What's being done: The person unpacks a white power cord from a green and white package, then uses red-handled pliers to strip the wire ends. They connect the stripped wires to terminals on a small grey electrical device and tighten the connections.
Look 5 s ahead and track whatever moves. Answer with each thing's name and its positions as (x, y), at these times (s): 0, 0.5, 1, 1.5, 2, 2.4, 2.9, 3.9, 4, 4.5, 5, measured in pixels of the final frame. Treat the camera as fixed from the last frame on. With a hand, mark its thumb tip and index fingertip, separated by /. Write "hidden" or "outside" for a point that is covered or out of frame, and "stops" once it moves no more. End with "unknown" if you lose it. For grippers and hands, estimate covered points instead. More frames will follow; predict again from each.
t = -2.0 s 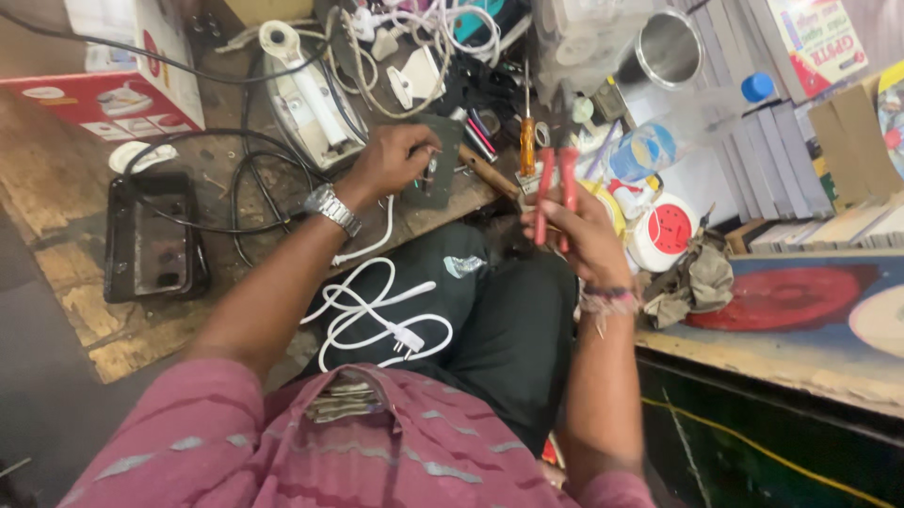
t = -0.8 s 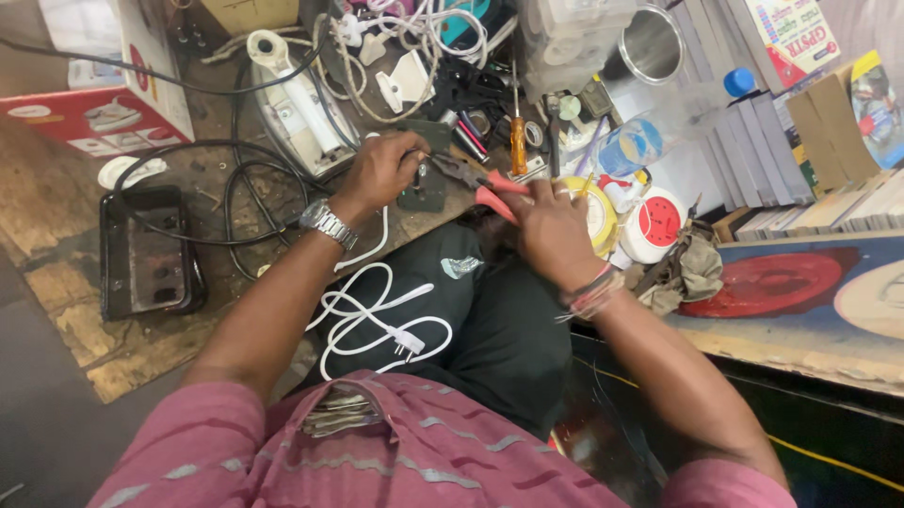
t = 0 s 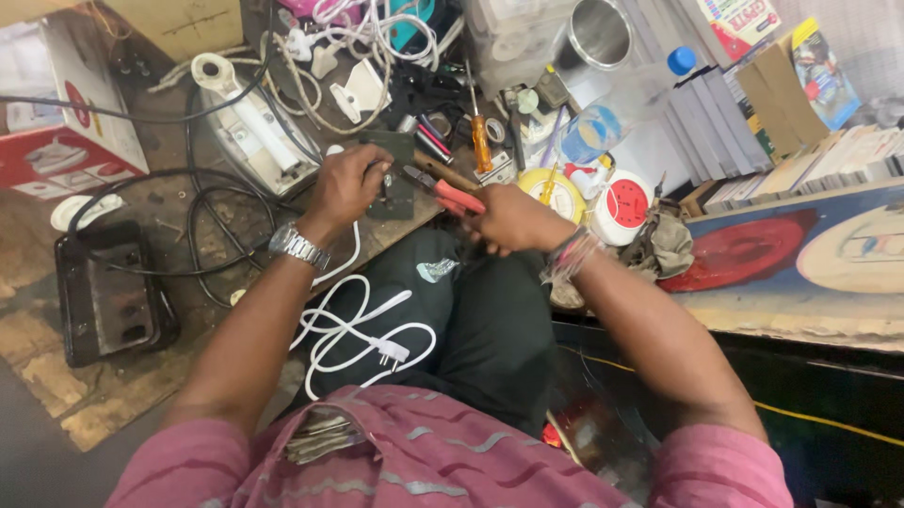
red-handled pliers: (444, 190) (464, 162) (488, 127) (491, 137) stops
left hand: (385, 166)/(387, 158) (375, 159)/(375, 153) (370, 161)/(375, 158) (377, 158)/(382, 156) (379, 157)/(386, 160) (374, 158)/(386, 160) (373, 151)/(375, 143) (380, 154)/(375, 140) (379, 155)/(373, 140) (375, 155)/(369, 150) (372, 152)/(374, 141)
right hand: (478, 222)/(479, 221) (484, 207)/(473, 199) (469, 160)/(469, 137) (392, 160)/(386, 157) (384, 156)/(387, 159) (393, 161)/(390, 154) (389, 164)/(395, 158) (396, 182)/(398, 161) (394, 180)/(398, 159) (392, 178)/(396, 159) (392, 180)/(395, 152)

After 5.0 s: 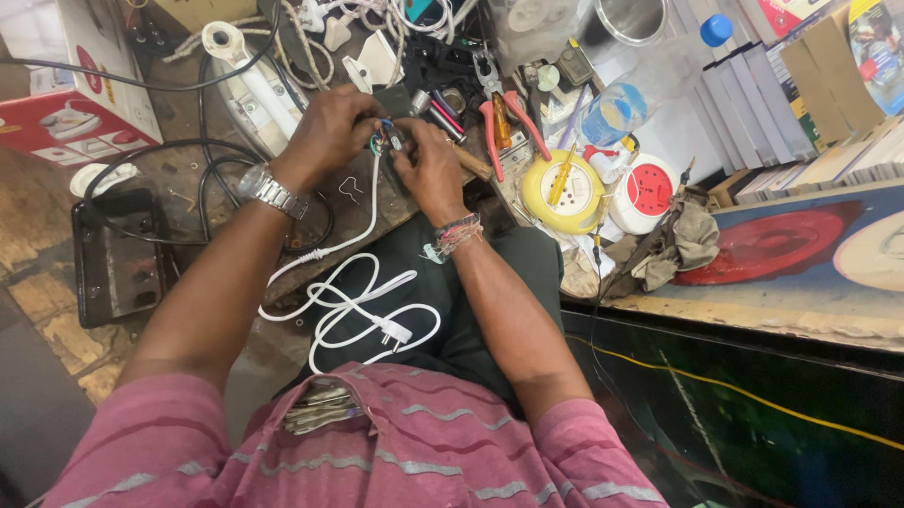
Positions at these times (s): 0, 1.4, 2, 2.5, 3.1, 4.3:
grey electrical device plate: (395, 135) (393, 130) (395, 130) (406, 148) (408, 153) (414, 152)
left hand: (375, 124)/(378, 113) (376, 129)/(378, 116) (377, 126)/(373, 111) (390, 125)/(386, 118) (396, 124)/(394, 120) (417, 153)/(403, 137)
right hand: (395, 155)/(398, 124) (396, 151)/(389, 121) (397, 151)/(398, 128) (417, 123)/(418, 106) (410, 124)/(413, 118) (415, 116)/(413, 115)

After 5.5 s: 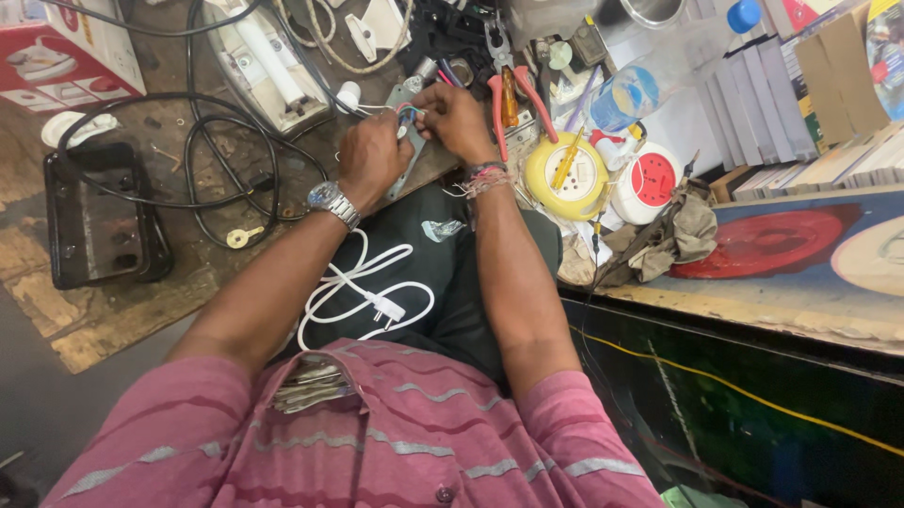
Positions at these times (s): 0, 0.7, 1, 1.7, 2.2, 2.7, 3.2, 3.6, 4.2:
grey electrical device plate: (404, 141) (401, 146) (400, 146) (402, 150) (395, 154) stops
left hand: (405, 137)/(395, 125) (405, 142)/(393, 134) (405, 140)/(392, 135) (403, 152)/(383, 148) (389, 128)/(393, 107) (395, 120)/(395, 108) (363, 115)/(355, 112) (385, 143)/(377, 143) (385, 111)/(379, 105)
right hand: (410, 109)/(408, 98) (402, 117)/(399, 112) (400, 114)/(402, 108) (471, 97)/(473, 81) (409, 120)/(411, 107) (406, 121)/(413, 116) (409, 147)/(420, 143) (418, 144)/(427, 138) (420, 150)/(430, 143)

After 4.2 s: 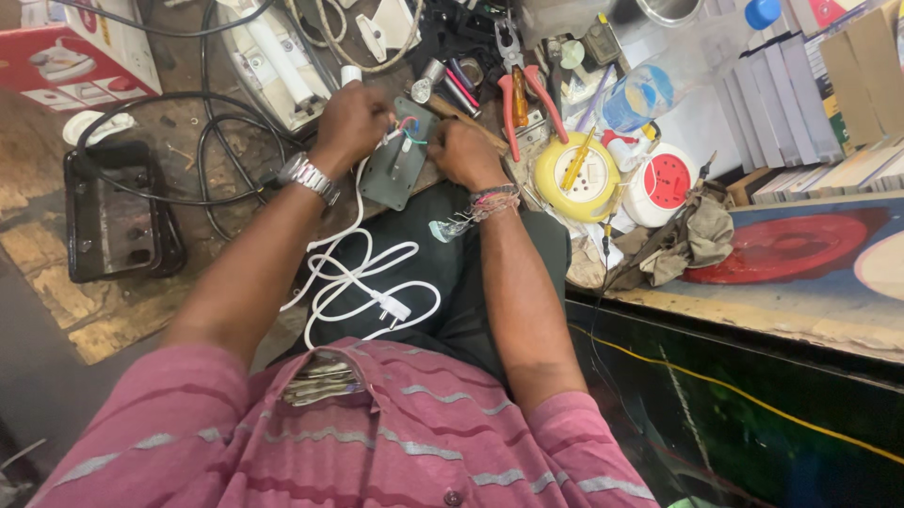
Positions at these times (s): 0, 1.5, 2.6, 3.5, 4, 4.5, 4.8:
left hand: (394, 111)/(388, 105) (386, 95)/(386, 95) (384, 90)/(381, 91) (386, 100)/(382, 91) (381, 97)/(375, 108) (388, 115)/(378, 109) (374, 97)/(382, 119)
right hand: (428, 150)/(439, 143) (404, 98)/(403, 91) (397, 108)/(395, 99) (396, 108)/(397, 100) (391, 115)/(391, 109) (390, 115)/(389, 109) (391, 122)/(389, 114)

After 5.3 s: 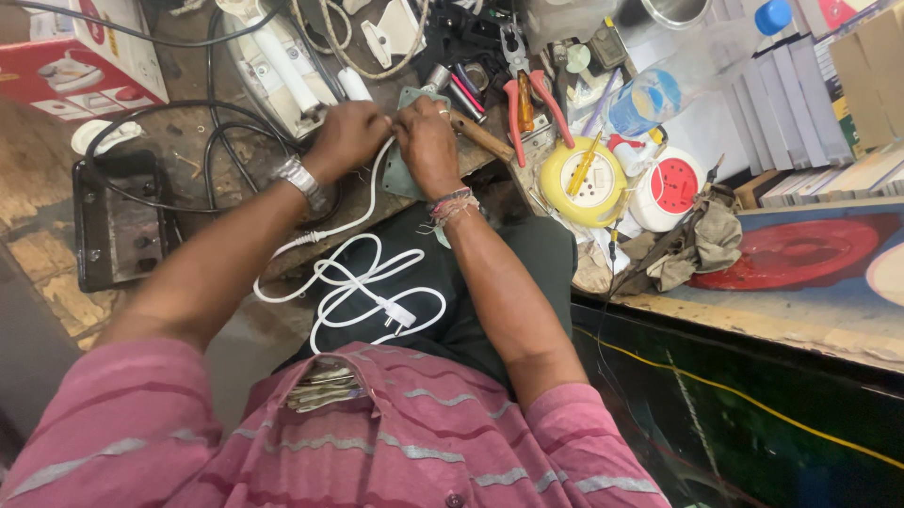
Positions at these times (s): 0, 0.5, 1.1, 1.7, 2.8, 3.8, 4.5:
left hand: (390, 111)/(387, 119) (379, 129)/(371, 121) (375, 120)/(370, 105) (383, 108)/(379, 121) (373, 121)/(376, 103) (385, 130)/(376, 123) (377, 131)/(380, 120)

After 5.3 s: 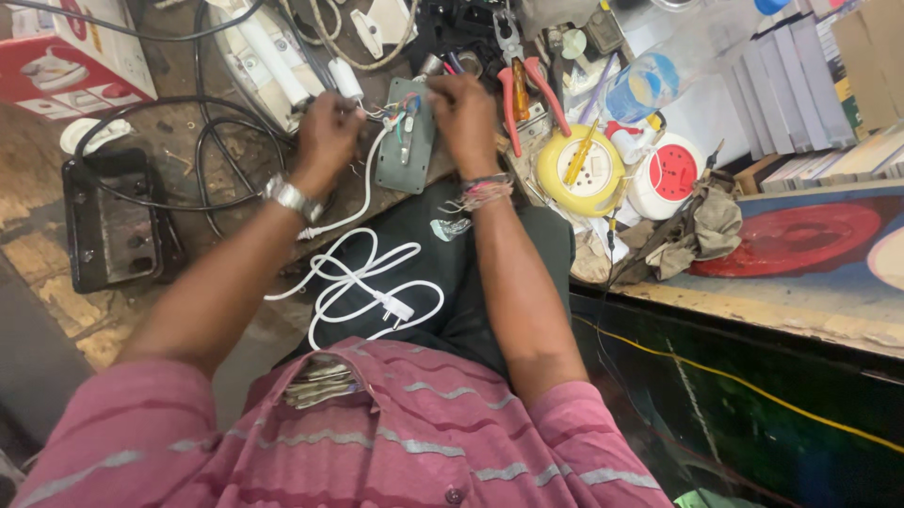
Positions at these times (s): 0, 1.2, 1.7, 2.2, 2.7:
red-handled pliers: (518, 78) (515, 76) (519, 73) (571, 111) (526, 113)
left hand: (366, 109)/(357, 111) (380, 129)/(379, 133) (385, 131)/(384, 128) (373, 125)/(373, 126) (377, 138)/(373, 139)
right hand: (431, 94)/(432, 78) (511, 117)/(535, 78) (518, 81)/(531, 85) (526, 122)/(522, 126) (509, 129)/(512, 115)

